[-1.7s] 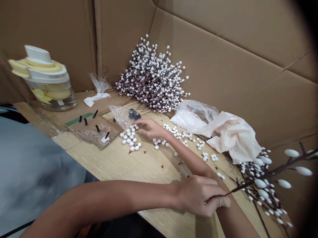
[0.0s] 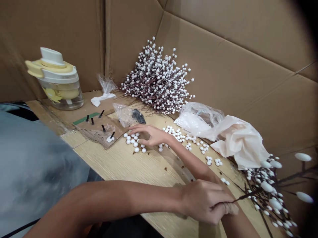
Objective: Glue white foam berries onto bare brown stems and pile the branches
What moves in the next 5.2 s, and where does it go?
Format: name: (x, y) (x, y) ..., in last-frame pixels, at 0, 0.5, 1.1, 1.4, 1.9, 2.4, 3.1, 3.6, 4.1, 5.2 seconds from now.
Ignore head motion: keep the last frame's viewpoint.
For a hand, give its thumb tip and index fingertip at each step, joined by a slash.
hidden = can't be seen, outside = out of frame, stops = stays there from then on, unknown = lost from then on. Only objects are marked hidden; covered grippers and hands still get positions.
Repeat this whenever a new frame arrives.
handful of white foam berries: (139, 146) (139, 146) (139, 146) (139, 146) (139, 146) (139, 146) (141, 148) (148, 141) (153, 142) hidden
right hand: (141, 141)/(128, 137) (137, 138)/(129, 137) (137, 137)/(130, 136) (135, 138)/(131, 136) (149, 130)/(144, 128) (141, 157)/(133, 143) (139, 157)/(136, 150) (146, 147)/(143, 144) (142, 148)/(137, 142) (132, 146)/(130, 142)

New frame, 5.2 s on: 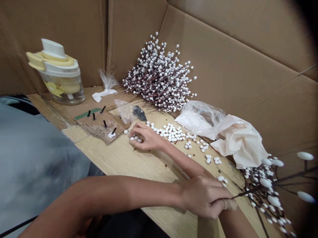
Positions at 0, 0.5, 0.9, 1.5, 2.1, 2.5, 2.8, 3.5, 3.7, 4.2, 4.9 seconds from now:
brown stem with white berries: (276, 181) (278, 168) (250, 147) (234, 139) (229, 131) (232, 132) (231, 131) (238, 127) (241, 131) (241, 134) (244, 135)
left hand: (228, 203)/(229, 208) (222, 196)/(229, 201) (225, 184)/(222, 186) (219, 176)/(215, 177) (218, 171)/(213, 170) (220, 172)/(215, 171) (220, 173)/(217, 171) (223, 175)/(217, 169) (224, 180)/(217, 172) (223, 181)/(217, 172) (223, 182)/(219, 174)
right hand: (133, 142)/(131, 138) (186, 132)/(188, 128) (241, 157)/(242, 153) (249, 173)/(234, 169) (214, 185)/(209, 184) (216, 183)/(207, 183) (215, 179)/(210, 184) outside/(265, 228) outside outside outside

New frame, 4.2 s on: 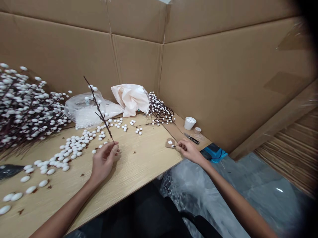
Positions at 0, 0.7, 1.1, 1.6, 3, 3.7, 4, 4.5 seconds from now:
brown stem with white berries: (100, 112) (101, 112) (102, 113) (102, 112) (103, 112) (103, 111) (105, 117) (100, 124)
small black glue applicator stick: (176, 147) (178, 141) (177, 143) (176, 144) (177, 142) (177, 142) (164, 133) (118, 123)
left hand: (118, 147)/(118, 144) (119, 147)/(119, 144) (120, 148)/(119, 145) (120, 148)/(120, 144) (121, 148)/(121, 145) (121, 148)/(121, 145) (121, 150)/(121, 148) (114, 151)/(115, 151)
right hand: (177, 147)/(177, 149) (181, 142)/(180, 144) (180, 142)/(179, 144) (179, 143)/(178, 145) (179, 141)/(178, 143) (178, 140)/(178, 143) (165, 130)/(166, 136) (115, 123)/(117, 127)

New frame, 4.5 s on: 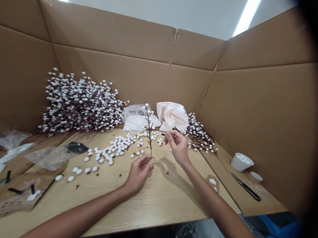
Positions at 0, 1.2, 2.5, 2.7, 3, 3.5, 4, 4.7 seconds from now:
brown stem with white berries: (150, 131) (155, 131) (157, 133) (157, 133) (158, 131) (158, 131) (158, 130) (160, 134)
small black glue applicator stick: (164, 134) (173, 136) (170, 138) (168, 139) (164, 143) (162, 145) (167, 141) (184, 130)
left hand: (155, 161)/(155, 160) (158, 164)/(157, 164) (159, 166)/(158, 167) stops
right hand: (166, 134)/(165, 137) (175, 136)/(175, 138) (174, 136)/(172, 139) (172, 138)/(170, 139) (167, 143)/(167, 144) (166, 146)/(165, 146) (171, 141)/(171, 141) (187, 129)/(186, 129)

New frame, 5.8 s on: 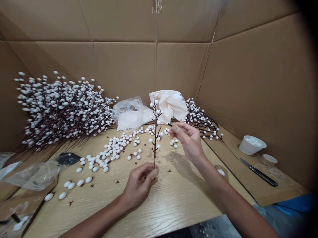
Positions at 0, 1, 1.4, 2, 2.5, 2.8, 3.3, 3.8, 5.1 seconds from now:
brown stem with white berries: (156, 131) (157, 129) (157, 129) (157, 129) (158, 129) (157, 129) (163, 133) (165, 133) (167, 134)
small black glue applicator stick: (170, 125) (168, 128) (170, 126) (169, 127) (170, 127) (176, 122) (185, 116) (182, 117) (187, 116)
left hand: (157, 171)/(158, 171) (157, 171)/(158, 171) (157, 171)/(158, 171) (158, 171)/(159, 171) (157, 172)/(159, 171) (157, 172)/(158, 171) (160, 175)/(162, 174) stops
right hand: (173, 127)/(172, 126) (170, 130)/(170, 129) (174, 127)/(173, 128) (172, 128)/(171, 130) (174, 127)/(173, 128) (179, 123)/(178, 123) (189, 118)/(189, 117) (186, 119)/(186, 118) (192, 118)/(191, 118)

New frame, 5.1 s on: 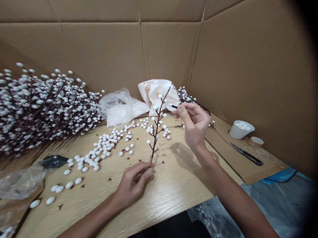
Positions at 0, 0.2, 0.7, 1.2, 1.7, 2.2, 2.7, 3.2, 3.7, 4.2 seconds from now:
brown stem with white berries: (157, 127) (158, 127) (165, 131) stops
small black glue applicator stick: (174, 106) (183, 108) (195, 95) (194, 96) (195, 95) (194, 96) (196, 96) (198, 95) (196, 95) (196, 96)
left hand: (151, 171)/(155, 169) (151, 171)/(155, 169) (154, 173)/(156, 176) (154, 173)/(157, 176) (153, 174)/(157, 175) stops
right hand: (180, 108)/(179, 108) (188, 103)/(188, 104) (202, 96)/(199, 95) (200, 97)/(199, 97) (201, 96)/(201, 96) (200, 97)/(199, 97) (200, 97)/(200, 96) (203, 95)/(202, 95) (202, 96)/(201, 96) (201, 96)/(200, 97)

